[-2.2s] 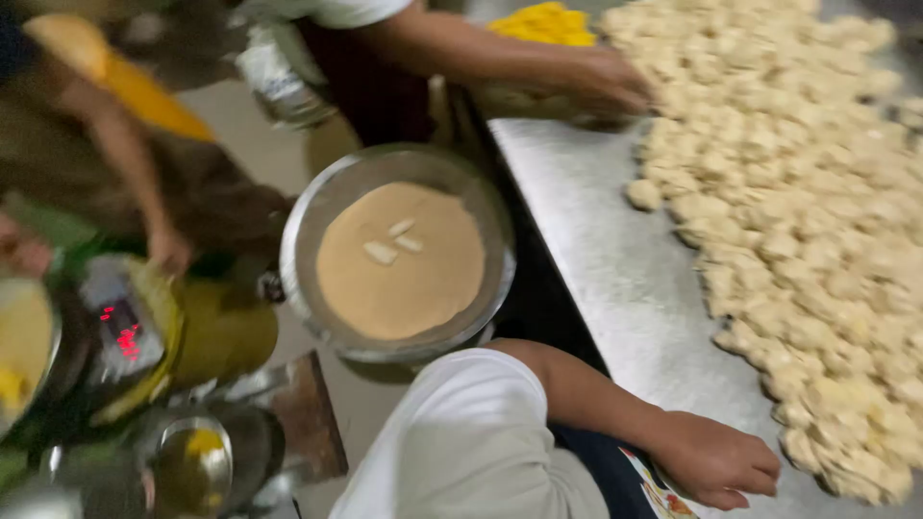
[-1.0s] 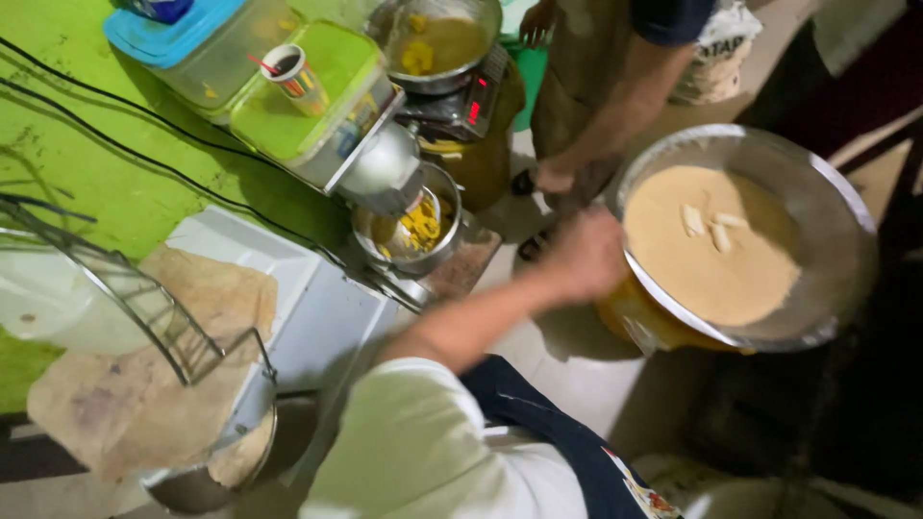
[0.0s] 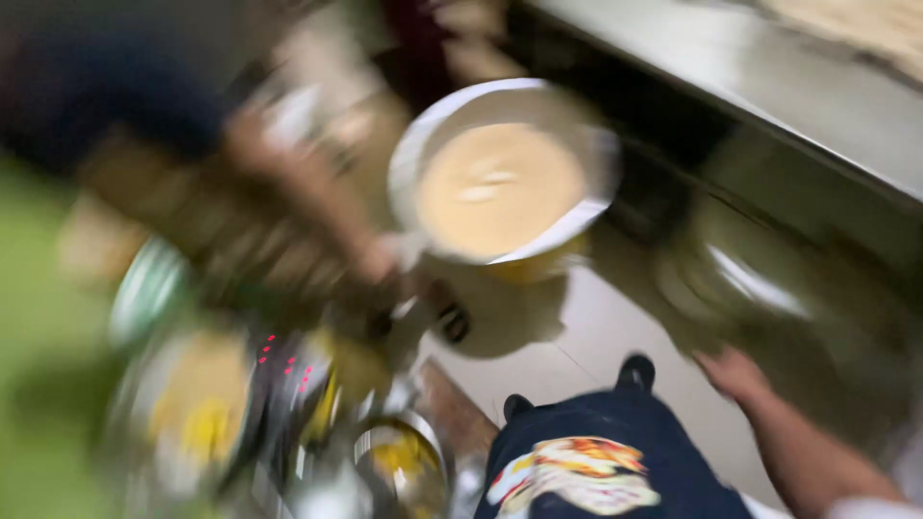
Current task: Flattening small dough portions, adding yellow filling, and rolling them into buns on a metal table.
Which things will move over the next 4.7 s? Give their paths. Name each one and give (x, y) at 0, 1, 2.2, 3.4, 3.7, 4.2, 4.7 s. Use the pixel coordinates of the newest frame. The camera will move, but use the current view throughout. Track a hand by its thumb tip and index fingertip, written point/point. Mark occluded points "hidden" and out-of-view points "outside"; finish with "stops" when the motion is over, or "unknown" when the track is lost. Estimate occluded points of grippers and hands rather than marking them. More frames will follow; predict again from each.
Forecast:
white plastic dough scraper: hidden (878, 340) outside outside outside outside outside
left hand: (124, 341)/(115, 335) outside outside outside outside outside outside
right hand: (682, 349)/(705, 344) (874, 346)/(867, 358) outside outside outside outside outside

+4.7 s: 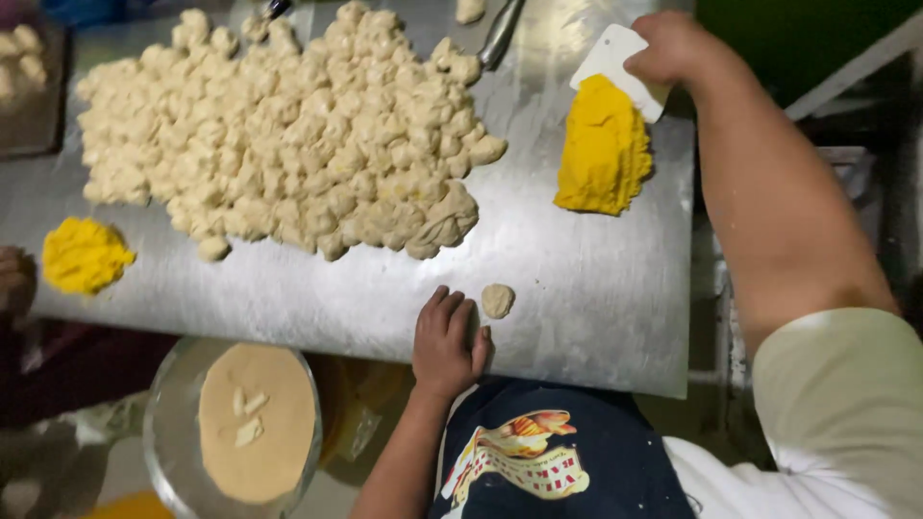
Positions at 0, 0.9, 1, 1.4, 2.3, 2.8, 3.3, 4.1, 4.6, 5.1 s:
white plastic dough scraper: (620, 69) (603, 336) (654, 286) (681, 120) (640, 191) (743, 277) (626, 239) outside hidden hidden
large yellow filling lump: (603, 147) (597, 260) (597, 260) (597, 260) (604, 274) (563, 300) (579, 271) (566, 221) stops
small dough portion: (498, 300) (498, 300) (498, 300) (498, 300) (498, 300) (498, 300) (498, 300) (498, 300) (487, 299) (477, 298)
left hand: (485, 330)/(471, 303) (485, 362)/(469, 316) (484, 362)/(468, 317) (477, 343)/(460, 313) (471, 350)/(453, 320) (457, 359)/(437, 306) (577, 259)/(521, 226) (463, 348)/(423, 324) (489, 317)/(501, 303) (471, 340)/(457, 324)
right hand: (635, 63)/(634, 42) (644, 365)/(621, 346) (688, 326)/(681, 303) (709, 109)/(715, 110) (667, 184)/(675, 184) (765, 279)/(771, 265) (630, 256)/(629, 243) outside (675, 126)/(662, 126) (590, 268)/(614, 248)

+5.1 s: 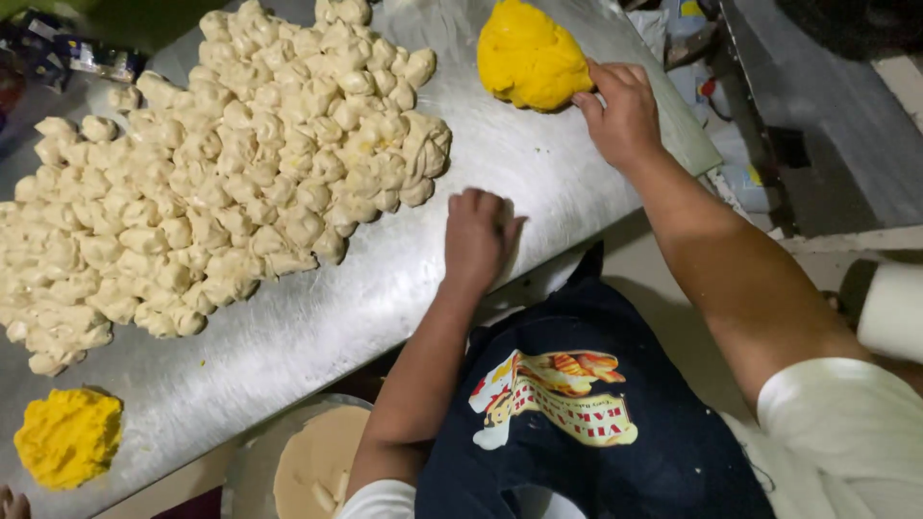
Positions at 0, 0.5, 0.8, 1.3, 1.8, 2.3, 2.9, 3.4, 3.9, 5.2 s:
small dough portion: (499, 189) (490, 192) (480, 208) (484, 211) (502, 191) (503, 206) (505, 191) (517, 228) (508, 230) hidden
left hand: (521, 216)/(500, 210) (553, 225)/(523, 198) (490, 215)/(472, 183) (516, 227)/(497, 211) (527, 248)/(506, 204) (548, 301)/(527, 261) (569, 291)/(533, 226) (501, 271)/(485, 234) (513, 263)/(487, 229) (474, 293)/(482, 309)
right hand: (576, 99)/(586, 66) (544, 213)/(532, 179) (526, 232)/(512, 202) (538, 241)/(511, 205) (525, 246)/(509, 194) (514, 243)/(510, 190) (443, 183)/(458, 139) (516, 271)/(511, 240) (522, 262)/(508, 225) (576, 113)/(579, 78)

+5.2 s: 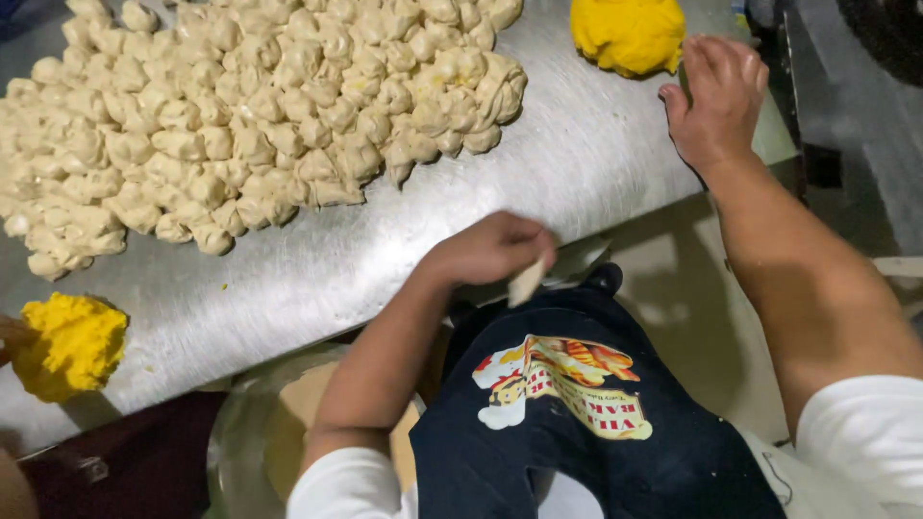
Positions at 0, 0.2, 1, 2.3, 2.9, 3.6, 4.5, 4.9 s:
small dough portion: (526, 280) (539, 257) (590, 168) (581, 169) (590, 155) (550, 247) hidden hidden
left hand: (544, 249)/(548, 267) (593, 198)/(592, 194) (581, 178)/(568, 148) (642, 257)/(625, 211) (645, 263)/(640, 202) (534, 266)/(524, 250) (370, 160)/(368, 144) (360, 133)/(372, 146)
right hand: (668, 82)/(685, 43) (655, 82)/(668, 55) (624, 161)/(606, 124) (571, 186)/(578, 159) unknown

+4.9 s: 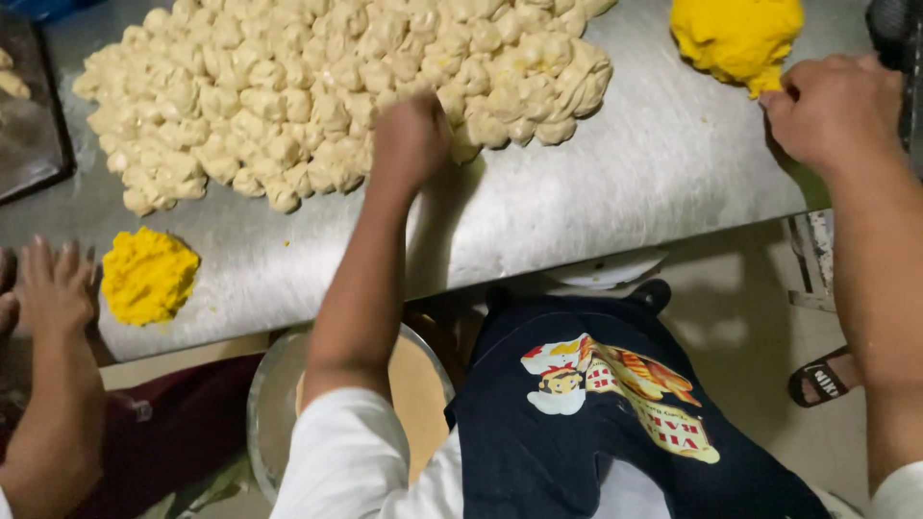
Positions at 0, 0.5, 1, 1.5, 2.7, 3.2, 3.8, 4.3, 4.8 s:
small dough portion: (459, 144) (690, 179) (671, 179) (675, 170) hidden (651, 196) (670, 218) (401, 452) hidden
left hand: (429, 117)/(439, 131) (722, 236)/(705, 193) (632, 180)/(622, 135) (662, 211)/(672, 186) (714, 257)/(697, 204) (652, 237)/(641, 189) (651, 239)/(639, 206) (407, 429)/(389, 445) (466, 98)/(453, 86)
right hand: (772, 95)/(796, 87) (780, 145)/(784, 90) (687, 222)/(685, 175) (684, 225)/(681, 178) (626, 197)/(633, 165) (630, 208)/(628, 140) (685, 256)/(688, 195) (739, 96)/outside (749, 73)/(807, 26)

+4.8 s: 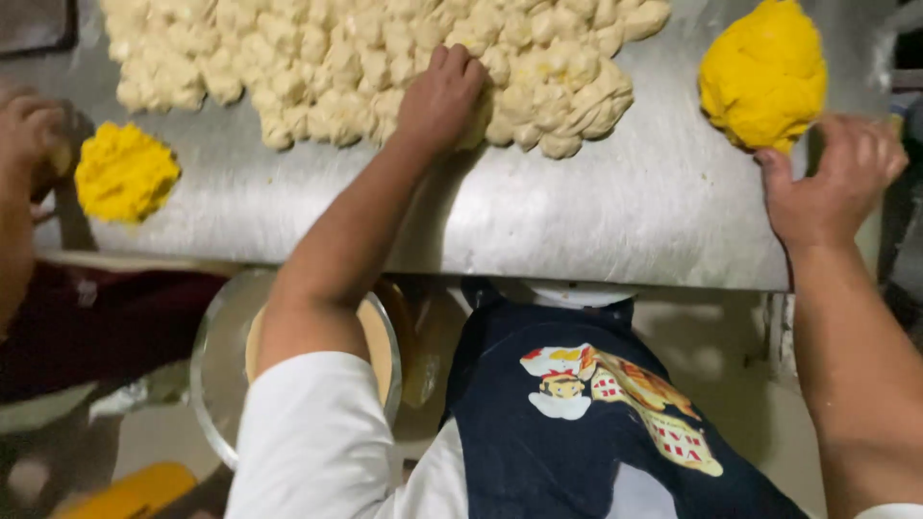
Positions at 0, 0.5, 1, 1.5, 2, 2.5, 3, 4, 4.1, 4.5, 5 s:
small dough portion: (473, 115) (515, 303) (657, 217) (653, 214) (649, 213) (652, 222) (636, 221) (637, 187) (627, 206) (627, 226) (626, 262)
left hand: (482, 84)/(471, 69) (511, 268)/(532, 283) (694, 304)/(673, 239) (683, 285)/(642, 258) (627, 219)/(630, 195) (619, 257)/(620, 211) (623, 288)/(633, 236) (628, 317)/(671, 254) (624, 302)/(652, 246) (620, 234)/(618, 198) (602, 272)/(595, 252)
right hand: (761, 140)/(829, 110) (748, 153)/(820, 106) (762, 152)/(806, 111) (720, 203)/(749, 191) (662, 238)/(664, 200) (652, 269)/(676, 212) (626, 269)/(645, 230) (597, 116)/(628, 87) unknown

